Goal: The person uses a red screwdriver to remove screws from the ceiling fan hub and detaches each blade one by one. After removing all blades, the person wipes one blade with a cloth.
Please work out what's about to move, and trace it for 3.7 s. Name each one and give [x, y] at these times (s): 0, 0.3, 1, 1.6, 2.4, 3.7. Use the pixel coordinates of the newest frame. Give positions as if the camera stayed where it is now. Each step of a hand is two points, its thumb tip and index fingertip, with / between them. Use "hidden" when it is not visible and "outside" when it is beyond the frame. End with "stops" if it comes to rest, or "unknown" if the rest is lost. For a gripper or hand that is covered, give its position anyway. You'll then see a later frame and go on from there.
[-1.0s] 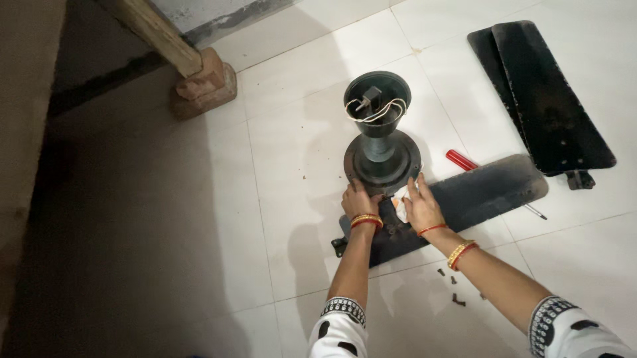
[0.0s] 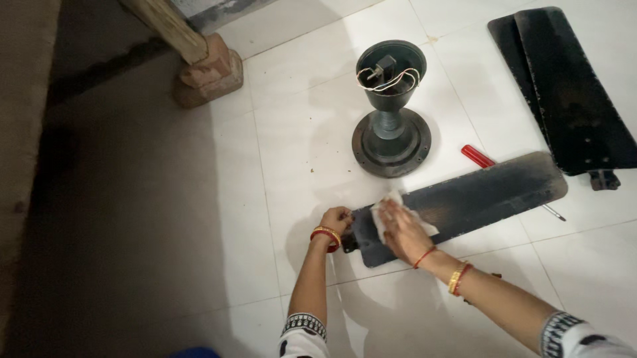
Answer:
white cleaning cloth: [396, 215] [380, 220] [364, 219] [389, 205] [458, 186] [476, 175]
dusty dark fan blade: [458, 207] [458, 200] [458, 195] [454, 197] [443, 201] [434, 201]
left hand: [351, 219]/[352, 217] [349, 206]/[350, 203] [340, 207]/[344, 200] [385, 225]/[381, 194] [418, 213]/[421, 189] [440, 244]/[421, 184]
right hand: [389, 233]/[379, 208] [379, 242]/[370, 215] [366, 243]/[356, 219] [393, 232]/[381, 211] [451, 209]/[446, 181] [461, 193]/[466, 166]

